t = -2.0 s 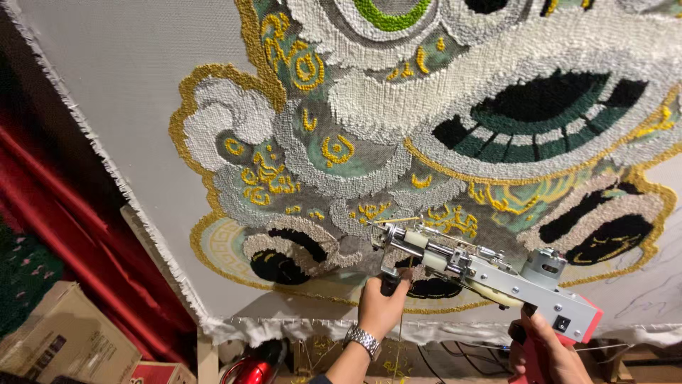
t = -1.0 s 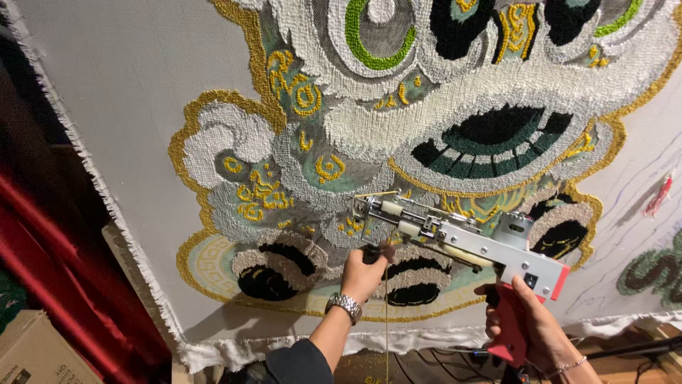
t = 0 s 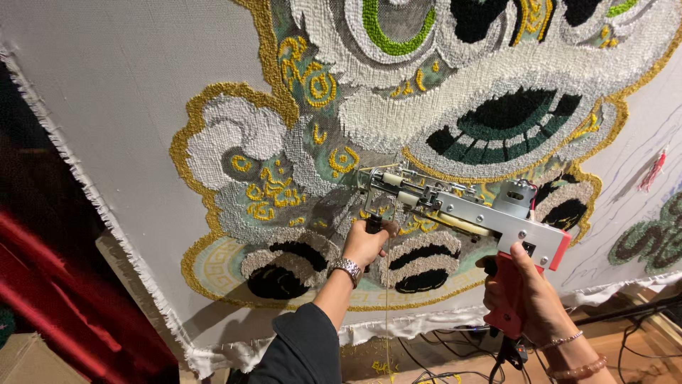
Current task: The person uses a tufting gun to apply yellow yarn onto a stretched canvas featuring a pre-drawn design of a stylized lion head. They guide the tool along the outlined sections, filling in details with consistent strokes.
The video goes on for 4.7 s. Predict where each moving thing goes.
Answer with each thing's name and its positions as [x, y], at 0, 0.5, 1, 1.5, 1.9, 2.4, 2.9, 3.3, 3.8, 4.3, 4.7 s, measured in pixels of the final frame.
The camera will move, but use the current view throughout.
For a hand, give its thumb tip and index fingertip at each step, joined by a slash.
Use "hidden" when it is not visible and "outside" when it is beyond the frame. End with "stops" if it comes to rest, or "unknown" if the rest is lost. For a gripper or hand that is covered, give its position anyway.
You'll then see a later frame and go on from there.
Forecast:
silver tufting gun with red handle: [482, 218] [484, 216] [483, 217] [487, 218] [488, 218] [485, 216] [478, 211] [446, 206] [444, 207] [434, 204] [431, 204]
strand of yellow yarn: [387, 299] [386, 299] [385, 301] [387, 302] [389, 302] [386, 300] [386, 295] [368, 285] [356, 280] [356, 273] [359, 273]
left hand: [393, 227]/[394, 230] [393, 228]/[394, 228] [395, 226]/[393, 227] [393, 236]/[393, 235] [396, 232]/[396, 230] [395, 231]/[395, 229] [390, 224]/[389, 224] [376, 213]/[369, 215] [369, 210]/[363, 214] [358, 200]/[361, 207] [357, 198]/[358, 208]
right hand: [517, 246]/[481, 265] [518, 246]/[483, 266] [516, 244]/[481, 265] [526, 243]/[488, 266] [528, 243]/[488, 267] [523, 241]/[484, 267] [514, 238]/[477, 261] [454, 235]/[451, 247] [452, 233]/[428, 252] [436, 230]/[418, 250] [434, 227]/[413, 252]

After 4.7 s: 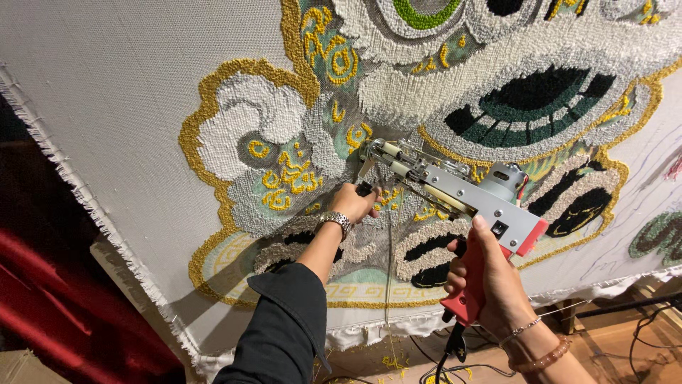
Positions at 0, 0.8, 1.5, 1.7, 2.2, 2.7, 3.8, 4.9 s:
silver tufting gun with red handle: [466, 195] [467, 192] [470, 190] [470, 191] [473, 191] [472, 188] [458, 199] [549, 200]
strand of yellow yarn: [388, 272] hidden hidden hidden hidden hidden hidden [444, 278]
left hand: [379, 190]/[379, 201] [378, 186]/[376, 200] [380, 183]/[376, 200] [379, 183]/[376, 200] [382, 182]/[376, 202] [386, 182]/[378, 202] [399, 173]/[398, 184] [454, 201]/[457, 204]
right hand: [479, 220]/[452, 248] [486, 212]/[457, 243] [491, 214]/[456, 242] [491, 214]/[458, 242] [496, 214]/[458, 241] [490, 216]/[459, 241] [459, 249]/[470, 221] [596, 241]/[554, 230]

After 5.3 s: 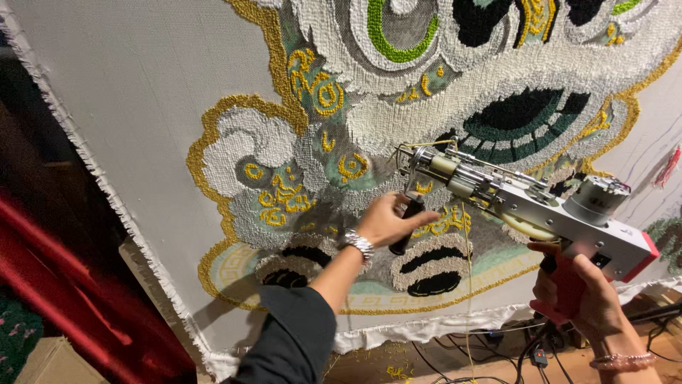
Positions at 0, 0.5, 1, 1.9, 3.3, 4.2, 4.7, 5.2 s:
silver tufting gun with red handle: [533, 213] [530, 228] [528, 248] [540, 288] [538, 250] [528, 239] [488, 236] [480, 236]
strand of yellow yarn: [469, 288] [444, 294] [449, 305] [454, 339] [451, 313] [445, 307] [445, 298] [437, 288]
left hand: [427, 219]/[410, 210] [359, 173]/[360, 151] [375, 185]/[365, 154] [455, 282]/[454, 277] [454, 249]/[455, 253] [450, 243]/[442, 250] [428, 226]/[413, 239] [418, 216]/[408, 238]
right hand: [579, 257]/[534, 249] [571, 273]/[526, 264] [571, 288]/[526, 283] [582, 323]/[535, 319] [575, 277]/[529, 280] [559, 264]/[521, 272] [496, 268]/[508, 255] [485, 272]/[493, 259]

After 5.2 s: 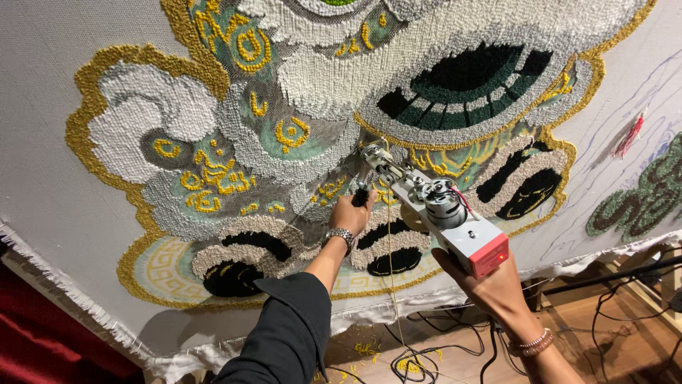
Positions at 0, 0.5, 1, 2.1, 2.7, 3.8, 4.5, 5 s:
silver tufting gun with red handle: [437, 213] [439, 210] [445, 207] [533, 208] [508, 200] [485, 188] [448, 193] [448, 195]
strand of yellow yarn: [391, 272] [416, 273] [429, 283] [443, 282] [435, 283] [424, 274] [423, 267] [468, 266]
left hand: [375, 193]/[365, 217] [375, 189]/[366, 209] [373, 188]/[364, 207] [447, 210]/[444, 215] [427, 216]/[430, 219] [406, 210]/[412, 213] [394, 192]/[391, 199] [392, 192]/[388, 201]
right hand: [438, 256]/[447, 241] [438, 247]/[449, 238] [441, 240]/[451, 272] [584, 246]/[529, 248] [548, 232]/[508, 240] [514, 212]/[489, 223] [468, 234]/[477, 222] [466, 234]/[474, 218]

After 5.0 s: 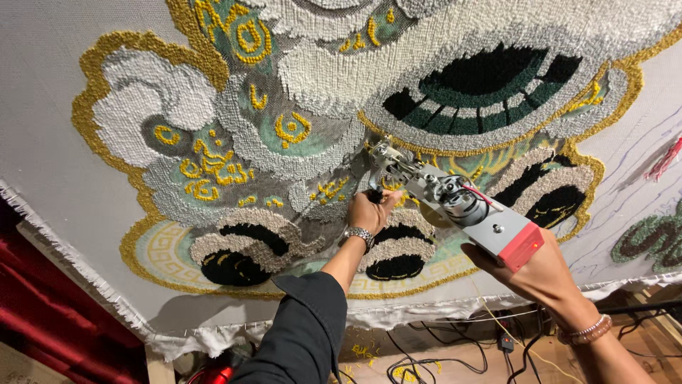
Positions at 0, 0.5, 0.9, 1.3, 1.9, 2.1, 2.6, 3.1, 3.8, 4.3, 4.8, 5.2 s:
silver tufting gun with red handle: [453, 205] [460, 206] [488, 206] [520, 217] [522, 226] [516, 224] [504, 222] [478, 218] [467, 217] [475, 214] [469, 213] [468, 216]
strand of yellow yarn: [469, 283] [454, 253] [443, 231] [448, 278] [439, 295] [436, 294] [429, 296] [415, 293] hidden hidden hidden hidden
left hand: [395, 196]/[391, 206] [398, 194]/[388, 198] [418, 195]/[411, 187] [440, 219]/[437, 219] [428, 227]/[430, 231] [420, 230]/[425, 233] [409, 225]/[415, 226] [404, 213]/[402, 217] [360, 201]/[351, 197] stops
right hand: [467, 250]/[478, 233] [466, 249]/[481, 258] [504, 244]/[501, 265] [563, 257]/[518, 256] [557, 265]/[508, 271] [550, 261]/[505, 271] [535, 257]/[490, 268] [479, 256]/[457, 265] [456, 251]/[431, 258] [467, 246]/[448, 259] [459, 247]/[442, 262] [457, 251]/[437, 262]

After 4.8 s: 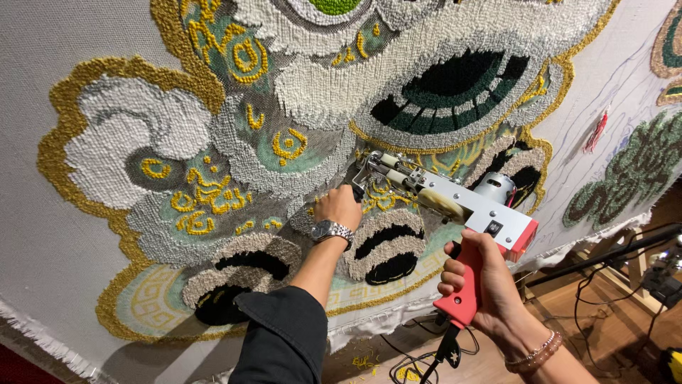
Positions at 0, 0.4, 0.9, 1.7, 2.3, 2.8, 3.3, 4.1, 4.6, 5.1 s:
silver tufting gun with red handle: [465, 202] [463, 205] [461, 205] [448, 209] [452, 209] [457, 208] [537, 204] [585, 180] [514, 129] [446, 189]
strand of yellow yarn: hidden hidden hidden [542, 309] hidden hidden [486, 258] [502, 268] [527, 258] [619, 213]
left hand: [358, 203]/[350, 202] [358, 201]/[351, 200] [358, 203]/[350, 200] [364, 201]/[359, 201] [364, 198]/[363, 204] [372, 196]/[367, 202] [460, 210]/[447, 205] [484, 209]/[489, 210] [421, 168]/[424, 168] [374, 219]/[380, 223]
right hand: [466, 232]/[451, 248] [465, 236]/[446, 249] [461, 237]/[443, 251] [447, 252]/[457, 272] [450, 252]/[461, 276] [461, 252]/[471, 274] [577, 248]/[537, 249] [608, 235]/[560, 232] [562, 263]/[543, 264] [680, 34]/[619, 40]

